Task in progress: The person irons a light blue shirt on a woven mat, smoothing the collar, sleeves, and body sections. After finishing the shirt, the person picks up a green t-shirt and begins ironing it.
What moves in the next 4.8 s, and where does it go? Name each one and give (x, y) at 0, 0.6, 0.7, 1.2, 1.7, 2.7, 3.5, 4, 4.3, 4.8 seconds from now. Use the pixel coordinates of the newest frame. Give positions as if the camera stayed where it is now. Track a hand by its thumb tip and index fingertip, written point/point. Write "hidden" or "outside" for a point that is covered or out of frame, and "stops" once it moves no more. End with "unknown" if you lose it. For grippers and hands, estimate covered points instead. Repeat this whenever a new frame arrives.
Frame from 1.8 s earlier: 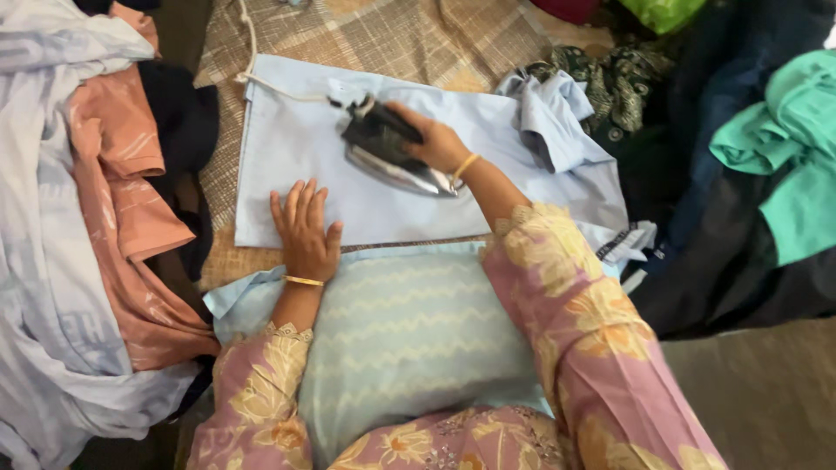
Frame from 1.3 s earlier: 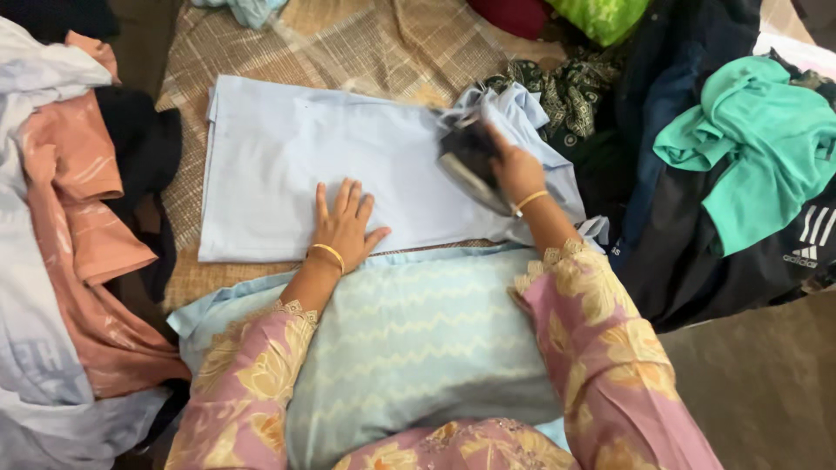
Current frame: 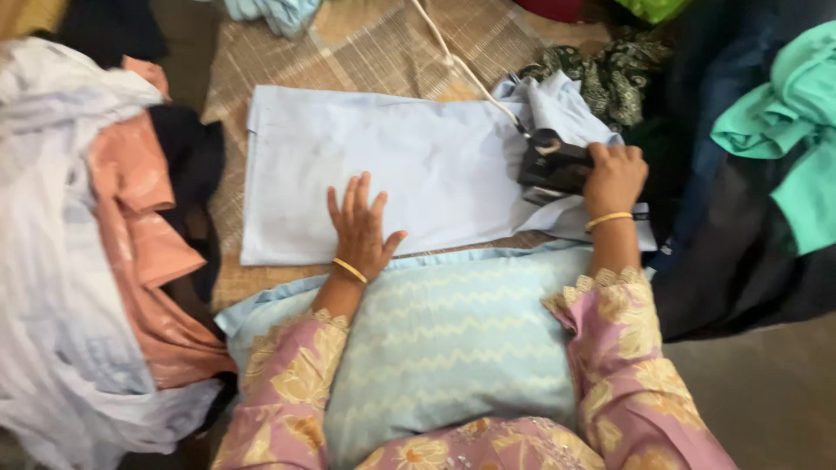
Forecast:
black corded clothes iron: (562, 170) (389, 207) (405, 228) (537, 195) (417, 193) (361, 161) (535, 151) (496, 16) stops
left hand: (407, 230)/(384, 193) (405, 244)/(379, 209) (405, 256)/(382, 221) (380, 235)/(352, 195) (383, 245)/(359, 204) (373, 239)/(348, 199) (380, 237)/(372, 199) (385, 229)/(378, 207) (423, 260)/(403, 222) (418, 256)/(411, 242)
right hand: (582, 169)/(587, 155) (409, 203)/(409, 184) (430, 219)/(421, 198) (558, 192)/(552, 176) (448, 175)/(433, 158) (377, 161)/(364, 133) (553, 147)/(551, 116) (450, 128)/(444, 103) (473, 189)/(452, 174) (452, 212)/(432, 227)

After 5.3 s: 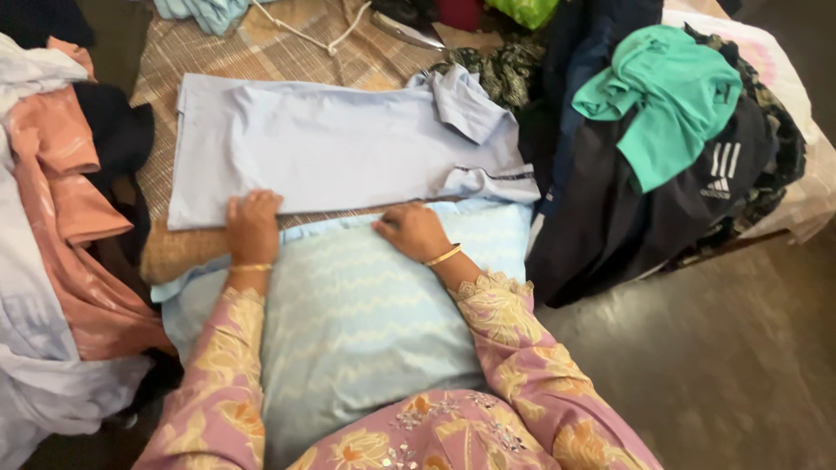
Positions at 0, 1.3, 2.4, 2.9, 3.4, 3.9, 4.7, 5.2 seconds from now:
light blue shirt: (350, 146) (369, 171) (372, 239) (375, 238) (386, 226) (377, 219) (387, 233) (388, 229)
left hand: (272, 207)/(279, 195) (193, 261)/(220, 239) (349, 301)/(344, 274) (381, 336)/(385, 290) (449, 213)/(449, 172) (473, 192)/(461, 164) (306, 191)/(300, 182) (245, 241)/(208, 240)
right hand: (377, 224)/(383, 223) (552, 189)/(556, 182) (510, 206)/(518, 159) (595, 141)/(572, 136) (615, 136)/(617, 127) (569, 170)/(581, 152) (563, 181)/(577, 147) (582, 156)/(594, 142)

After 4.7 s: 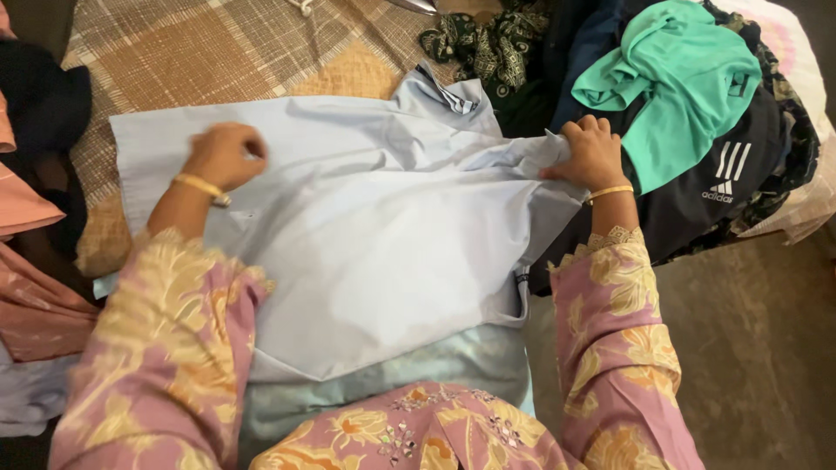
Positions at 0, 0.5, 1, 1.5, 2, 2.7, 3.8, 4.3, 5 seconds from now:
light blue shirt: (353, 222) (349, 220) (357, 229) (339, 196) outside (336, 102) (337, 134) (345, 149) (357, 163)
left hand: (262, 172)/(255, 161) (191, 227)/(149, 224) (199, 215)/(132, 210) (65, 79)/(19, 52) outside (156, 83)/(137, 88) (147, 226)/(145, 188) (76, 236)/(104, 230) (366, 160)/(350, 119)
right hand: (546, 172)/(564, 135) (568, 145)/(583, 130) (575, 163)/(582, 144) (625, 69)/(623, 69) outside (506, 99)/(493, 94) (516, 202)/(511, 190) (579, 248)/(573, 238) (402, 152)/(407, 122)

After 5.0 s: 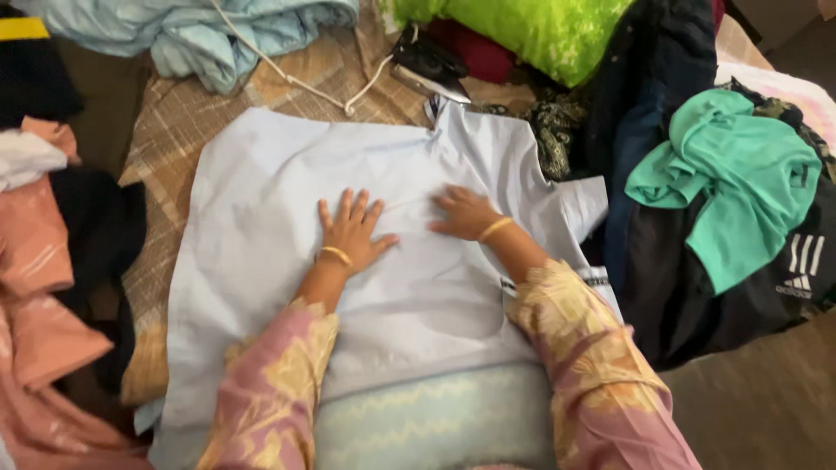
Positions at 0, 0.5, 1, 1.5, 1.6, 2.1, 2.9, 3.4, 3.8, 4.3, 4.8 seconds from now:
black corded clothes iron: (428, 64) (428, 64) (424, 76) (414, 85) (409, 146) (485, 188) (316, 195) (363, 178) (252, 186) (497, 220) (266, 351)
light blue shirt: (389, 248) (376, 262) stops
left hand: (397, 242)/(379, 201) (397, 247)/(373, 204) (399, 244)/(377, 204) (346, 208)/(324, 189) (318, 202)/(302, 190) (216, 254)/(190, 226) (223, 267)/(202, 240) (229, 267)/(206, 239) (222, 267)/(203, 239) (225, 265)/(201, 238) (237, 349)/(202, 330)
right hand: (434, 231)/(436, 198) (439, 117)/(461, 76) (435, 101)/(449, 76) (446, 97)/(456, 74) (438, 152)/(442, 134) (492, 177)/(506, 153) (355, 183)/(348, 156) (383, 163)/(389, 140) (287, 175)/(284, 147) (505, 195)/(516, 184) (285, 299)/(286, 273)

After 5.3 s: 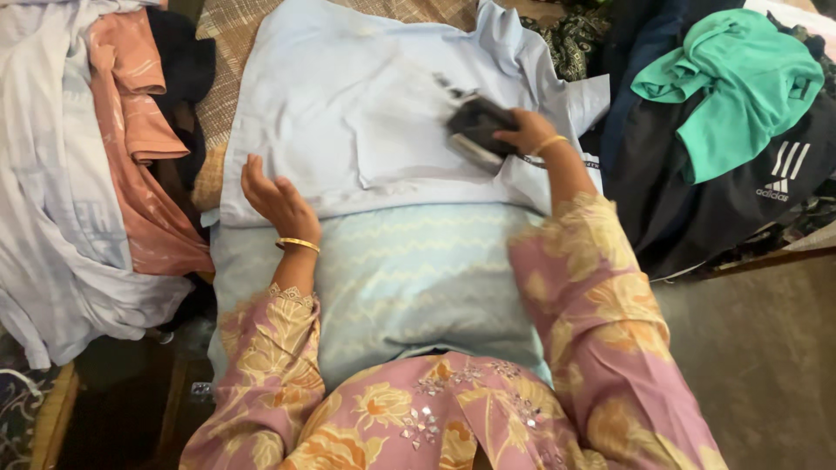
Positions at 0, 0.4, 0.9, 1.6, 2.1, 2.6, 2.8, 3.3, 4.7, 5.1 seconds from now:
black corded clothes iron: (485, 133) (443, 128) (289, 176) (500, 103) (308, 53) (458, 70) (484, 90) (286, 90) (395, 174) (303, 175)
left hand: (285, 178)/(259, 156) (284, 193)/(255, 163) (300, 207)/(269, 162) (359, 137)/(331, 121) (356, 138)/(314, 115) (353, 148)/(314, 119) (348, 140)/(313, 119) (336, 125)/(300, 89) (415, 175)/(424, 128) (404, 168)/(409, 123)
right hand: (494, 136)/(504, 123) (446, 117)/(458, 116) (293, 176)/(293, 154) (507, 89)/(523, 89) (317, 46)/(326, 24) (466, 62)/(477, 44) (490, 79)/(505, 63) (295, 89)/(296, 65) (408, 176)/(400, 160) (331, 170)/(309, 147)

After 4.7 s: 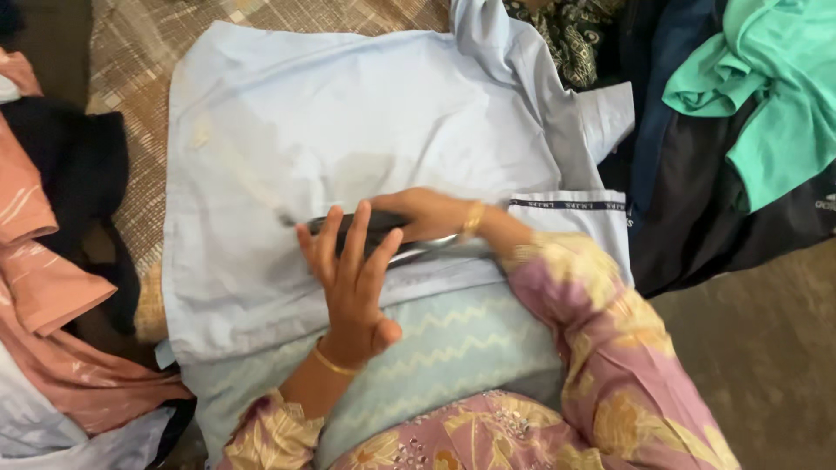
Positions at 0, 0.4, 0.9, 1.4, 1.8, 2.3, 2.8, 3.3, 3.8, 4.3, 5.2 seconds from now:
black corded clothes iron: (371, 238) (260, 273) (487, 97) (329, 79) (395, 74) (445, 149) (217, 210) (347, 217) (471, 94) (279, 171) (446, 40)
left hand: (396, 329)/(396, 229) (381, 325)/(376, 229) (369, 233)/(347, 188) (384, 222)/(344, 182) (383, 226)/(343, 184) (381, 242)/(341, 177) (385, 306)/(342, 219) (371, 302)/(321, 215) (376, 273)/(333, 184) (375, 273)/(337, 182) (389, 234)/(347, 189)
right hand: (387, 238)/(374, 217) (293, 256)/(259, 234) (493, 96)/(512, 78) (331, 69)/(348, 54) (403, 56)/(416, 44) (454, 145)/(453, 134) (233, 198)/(231, 172) (356, 211)/(349, 189) (473, 85)/(490, 75) (300, 171)/(300, 149) (454, 26)/outside

